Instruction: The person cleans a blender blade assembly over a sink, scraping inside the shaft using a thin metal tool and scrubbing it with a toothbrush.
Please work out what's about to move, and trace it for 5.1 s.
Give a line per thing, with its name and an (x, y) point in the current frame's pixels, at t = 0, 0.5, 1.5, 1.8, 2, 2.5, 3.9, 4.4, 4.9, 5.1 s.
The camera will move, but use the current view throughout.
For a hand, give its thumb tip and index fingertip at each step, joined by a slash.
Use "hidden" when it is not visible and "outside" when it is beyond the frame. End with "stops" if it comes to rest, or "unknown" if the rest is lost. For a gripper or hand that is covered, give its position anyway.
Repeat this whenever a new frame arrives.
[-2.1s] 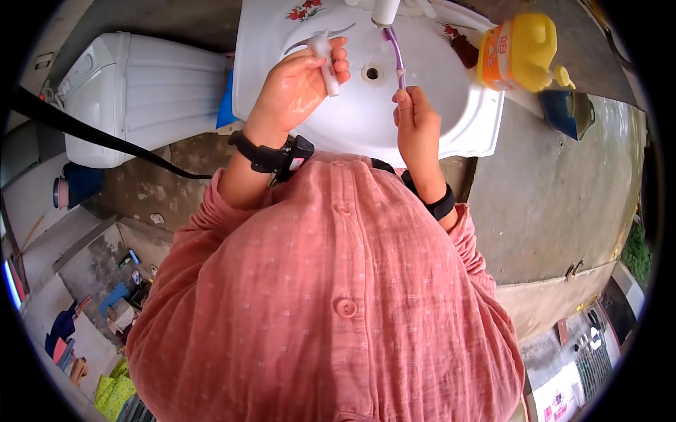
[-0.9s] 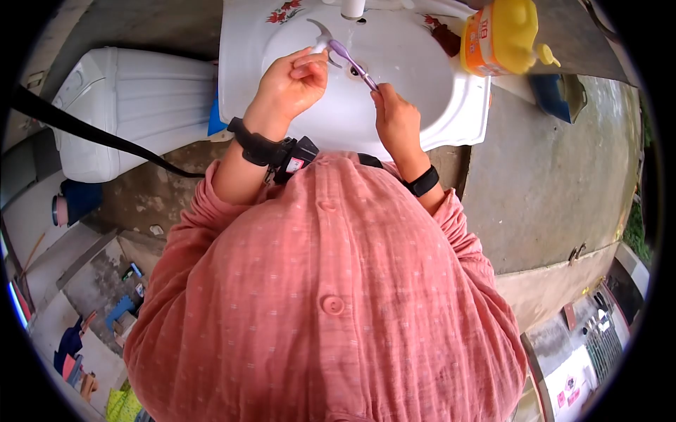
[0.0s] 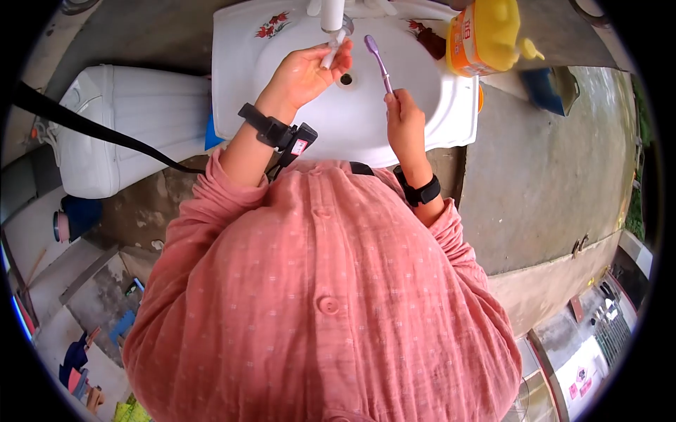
white blender blade assembly: (333, 47) (333, 44) (292, 52) (300, 54) (307, 54) (305, 58) (334, 47) (330, 49) (290, 51) (290, 53)
purple and white toothbrush: (384, 76) (378, 80) (340, 91) (343, 81) (335, 79) (352, 84) (396, 79) (399, 80) (380, 75) (359, 71)
left hand: (329, 50)/(344, 44) (327, 41)/(344, 38) (302, 47)/(312, 49) (301, 47)/(313, 52) (305, 49)/(316, 45) (308, 51)/(315, 55) (326, 40)/(340, 39) (322, 41)/(335, 43) (285, 45)/(291, 56) (286, 46)/(292, 56)
right hand: (388, 97)/(391, 101) (376, 106)/(376, 107) (346, 114)/(342, 115) (361, 96)/(346, 107) (356, 107)/(344, 117) (370, 111)/(374, 98) (398, 95)/(381, 100) (396, 96)/(380, 101) (385, 94)/(373, 102) (353, 72)/(348, 76)

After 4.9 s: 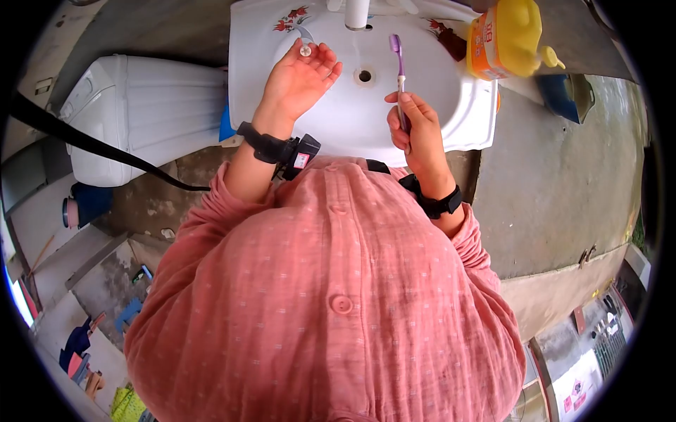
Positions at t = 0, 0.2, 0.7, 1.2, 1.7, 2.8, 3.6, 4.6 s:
white blender blade assembly: (305, 46) (305, 49) (313, 54) (330, 57) (349, 61) (326, 74) (311, 77) (325, 84)
purple and white toothbrush: (401, 81) (377, 75) (343, 52) (375, 73) (366, 87) (381, 79) (354, 83) (354, 83)
left hand: (301, 40)/(307, 52) (302, 41)/(308, 52) (323, 61)/(329, 51) (329, 57)/(348, 60) (343, 59)/(352, 59) (314, 63)/(325, 69) (313, 85)/(319, 68) (331, 101)/(340, 76)
right hand: (403, 94)/(390, 102) (371, 70)/(365, 74) (339, 35)/(335, 41) (369, 75)/(360, 77) (345, 87)/(347, 90) (379, 96)/(379, 95) (427, 22)/(425, 17) (351, 104)/(355, 88)

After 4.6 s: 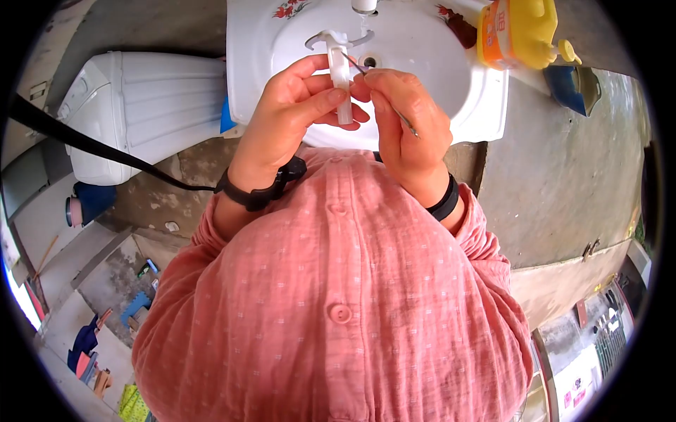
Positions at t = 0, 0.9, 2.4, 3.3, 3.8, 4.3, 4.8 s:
white blender blade assembly: (339, 72) (342, 79) (339, 68) (335, 60) (346, 41) (357, 34) (343, 44)
thin metal pick: (380, 93) (389, 102) (391, 115) (379, 113) (386, 69) (392, 45) (392, 50)
left hand: (347, 89)/(354, 63) (346, 98)/(359, 71) (324, 65)/(354, 57) (323, 62)/(345, 48) (335, 44)/(352, 35) (352, 30)/(360, 20) (335, 42)/(347, 37)
right hand: (368, 93)/(375, 77) (375, 92)/(381, 84) (377, 108)/(384, 102) (361, 111)/(369, 104) (381, 68)/(378, 64) (389, 44)/(386, 42) (390, 51)/(387, 48)

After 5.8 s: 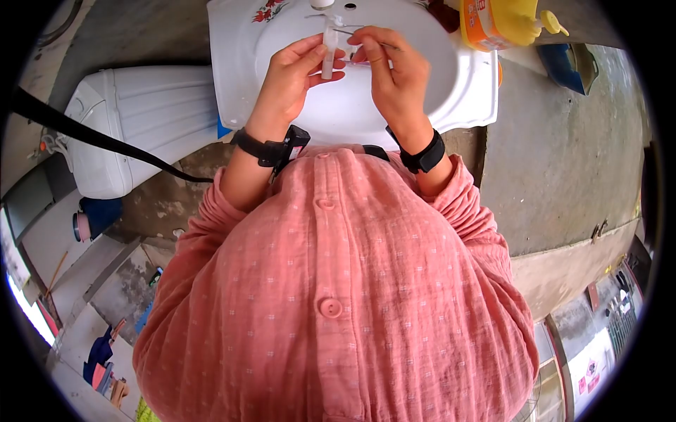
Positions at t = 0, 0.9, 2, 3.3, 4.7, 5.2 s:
thin metal pick: (367, 38) (381, 40) (365, 46) (365, 42) (358, 50) (359, 51)
left hand: (321, 45)/(334, 38) (312, 42)/(324, 34) (328, 57)/(330, 45) (324, 46)/(323, 33) (321, 48)/(318, 33) (307, 48)/(320, 32)
right hand: (364, 42)/(360, 38) (380, 39)/(373, 35) (371, 51)/(367, 46) (360, 45)/(357, 44) stops

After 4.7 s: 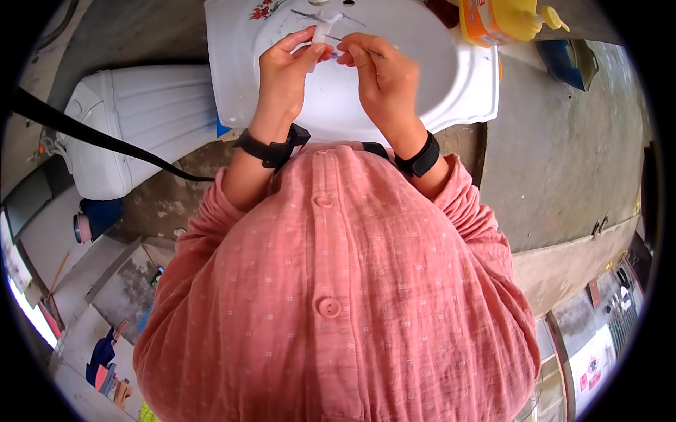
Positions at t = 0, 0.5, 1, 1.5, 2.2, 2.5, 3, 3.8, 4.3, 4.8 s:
white blender blade assembly: (320, 37) (317, 40) (315, 32) (311, 30) (316, 41) (324, 31) (325, 28) (313, 58) (311, 60) (313, 64)
thin metal pick: (357, 46) (359, 47) (347, 50) (351, 48) (356, 43) (387, 43) (391, 46) (377, 68) (365, 71) (363, 78)
left hand: (320, 45)/(316, 29) (305, 45)/(318, 29) (306, 41)/(313, 23) (303, 39)/(312, 22) (302, 42)/(316, 35) (311, 27)/(327, 29) (322, 28)/(323, 41) (299, 48)/(301, 77) (297, 50)/(326, 62) (299, 47)/(311, 79)
right hand: (353, 46)/(350, 43) (358, 45)/(350, 42) (348, 49)/(343, 43) (342, 53)/(340, 46) (349, 48)/(345, 43) (386, 41)/(377, 36) (392, 44)/(383, 39) (360, 63)/(363, 56) (350, 66)/(349, 56) (344, 71)/(346, 63)

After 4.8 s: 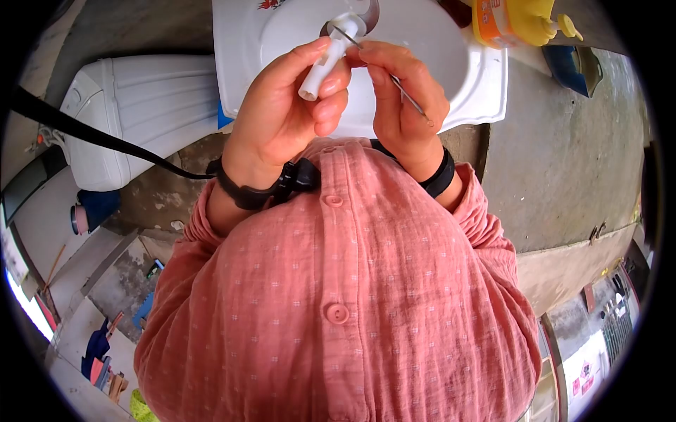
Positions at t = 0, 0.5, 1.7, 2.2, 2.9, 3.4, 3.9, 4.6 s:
thin metal pick: (383, 71) (387, 72) (395, 70) (411, 93) (412, 104) (417, 92) (403, 93) (389, 93)
left hand: (318, 35)/(330, 69) (314, 31)/(336, 64) (319, 33)/(353, 51) (334, 54)/(317, 43) (316, 62)/(301, 43) (318, 69)/(306, 50) (322, 68)/(309, 58) (320, 60)/(308, 51)
right hand: (363, 63)/(368, 54) (363, 64)/(369, 51) (372, 60)/(378, 50) (393, 89)/(406, 81) (396, 102)/(404, 94) (398, 91)/(401, 77) (365, 85)/(383, 71) (359, 83)/(368, 66)

